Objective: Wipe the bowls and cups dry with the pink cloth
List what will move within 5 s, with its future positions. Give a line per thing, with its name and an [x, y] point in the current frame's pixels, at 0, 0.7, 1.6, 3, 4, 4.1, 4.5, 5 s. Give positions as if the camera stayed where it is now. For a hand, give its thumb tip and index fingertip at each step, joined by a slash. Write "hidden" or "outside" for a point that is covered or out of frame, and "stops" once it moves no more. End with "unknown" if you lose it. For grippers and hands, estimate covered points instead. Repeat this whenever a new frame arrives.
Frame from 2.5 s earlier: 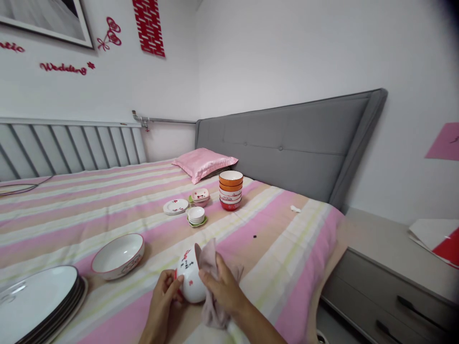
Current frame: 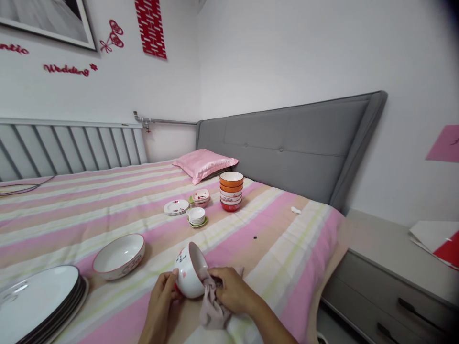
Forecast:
pink cloth: [213, 306] [200, 306] [203, 312] [200, 306] [198, 310] [198, 310] [200, 311] hidden
right hand: [218, 292]/[202, 288] [203, 302]/[191, 282] [207, 303]/[197, 296] [196, 304]/[194, 270] [199, 291]/[191, 279] [200, 294]/[191, 283] [205, 301]/[194, 288] unknown

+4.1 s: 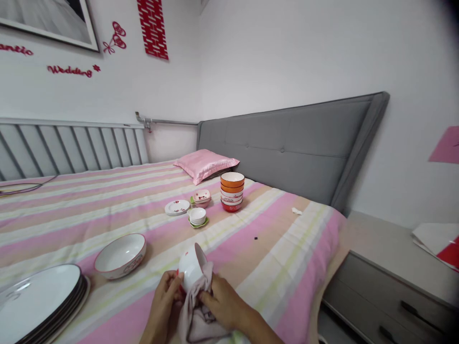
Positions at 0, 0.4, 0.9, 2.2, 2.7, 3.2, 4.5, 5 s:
right hand: [201, 294]/[192, 284] [205, 302]/[195, 289] unknown

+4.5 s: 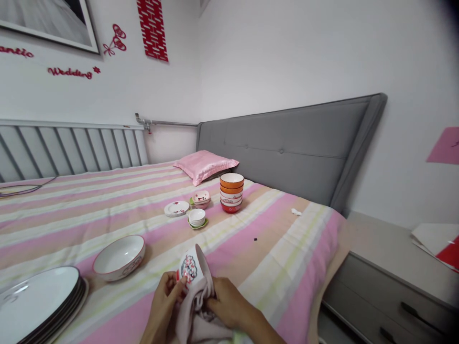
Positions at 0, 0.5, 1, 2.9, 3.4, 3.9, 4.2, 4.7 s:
left hand: [186, 276]/[182, 280] [182, 272]/[178, 280] [185, 276]/[183, 274] [189, 277]/[186, 267] [186, 274]/[185, 269] [183, 276]/[183, 274] [188, 277]/[185, 270] [184, 274]/[183, 269]
right hand: [208, 302]/[196, 297] [217, 298]/[204, 288] [208, 293]/[195, 283] [208, 297]/[197, 292] [216, 294]/[203, 289] [211, 297]/[198, 288] [207, 296]/[193, 284] [213, 294]/[201, 288]

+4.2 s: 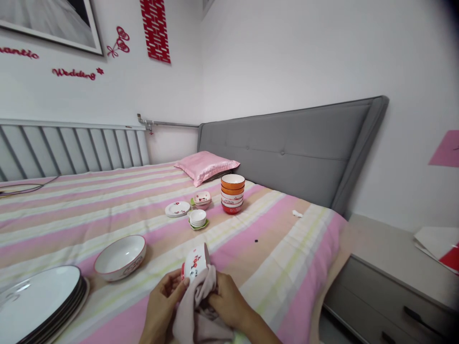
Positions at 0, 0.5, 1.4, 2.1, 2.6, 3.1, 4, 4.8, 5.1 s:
right hand: [208, 298]/[194, 285] [214, 295]/[202, 289] [208, 292]/[198, 285] [213, 295]/[204, 289] [215, 298]/[203, 285] unknown

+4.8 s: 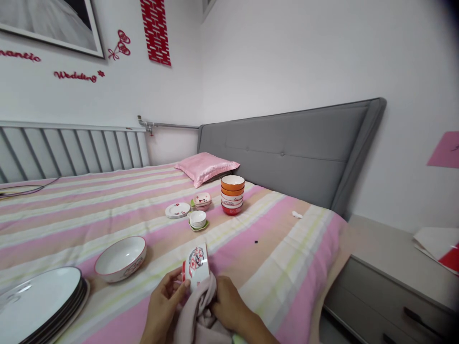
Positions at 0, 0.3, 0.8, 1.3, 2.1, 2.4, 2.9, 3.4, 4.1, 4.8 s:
pink cloth: [198, 314] [198, 315] [199, 303] [199, 315] [197, 306] [196, 307] [197, 316] [197, 319] [199, 320] [200, 308]
left hand: [189, 278]/[185, 268] [189, 277]/[186, 279] [192, 283]/[188, 274] [189, 280]/[186, 270] [189, 277]/[185, 274] [189, 276]/[186, 273] [190, 278]/[186, 274] [188, 277]/[186, 274] [188, 276]/[183, 288] [192, 282]/[189, 268]
right hand: [211, 305]/[200, 295] [215, 302]/[204, 289] [206, 291]/[198, 285] [213, 302]/[203, 292] [203, 299]/[203, 263] [201, 305]/[197, 262] [202, 285]/[203, 260] [200, 294]/[196, 279] [210, 299]/[201, 282] [204, 275]/[200, 270]

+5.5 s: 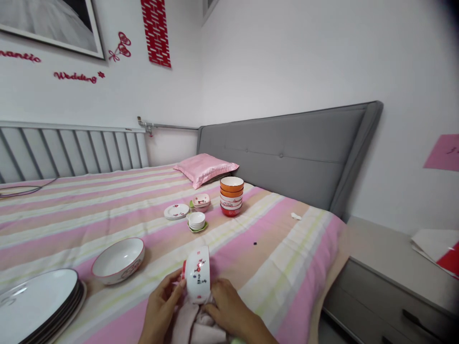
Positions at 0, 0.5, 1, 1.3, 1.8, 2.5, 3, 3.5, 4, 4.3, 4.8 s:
white bowl with red floral pattern: [197, 274] [195, 268] [198, 267] [195, 271] [194, 267] [194, 272] [193, 272] [199, 264] [195, 271] [193, 272] [199, 264]
pink cloth: [196, 323] [196, 320] [197, 321] [198, 322] [197, 316] [194, 323] [197, 324] [198, 312] [197, 323] [197, 323] [198, 311]
left hand: [187, 280]/[186, 269] [188, 280]/[183, 264] [190, 283]/[185, 265] [188, 280]/[184, 269] [185, 280]/[183, 283] [187, 279]/[184, 272] [186, 277]/[183, 288] [188, 284]/[187, 271] [187, 280]/[184, 269] [186, 278]/[185, 279] [186, 283]/[186, 276]

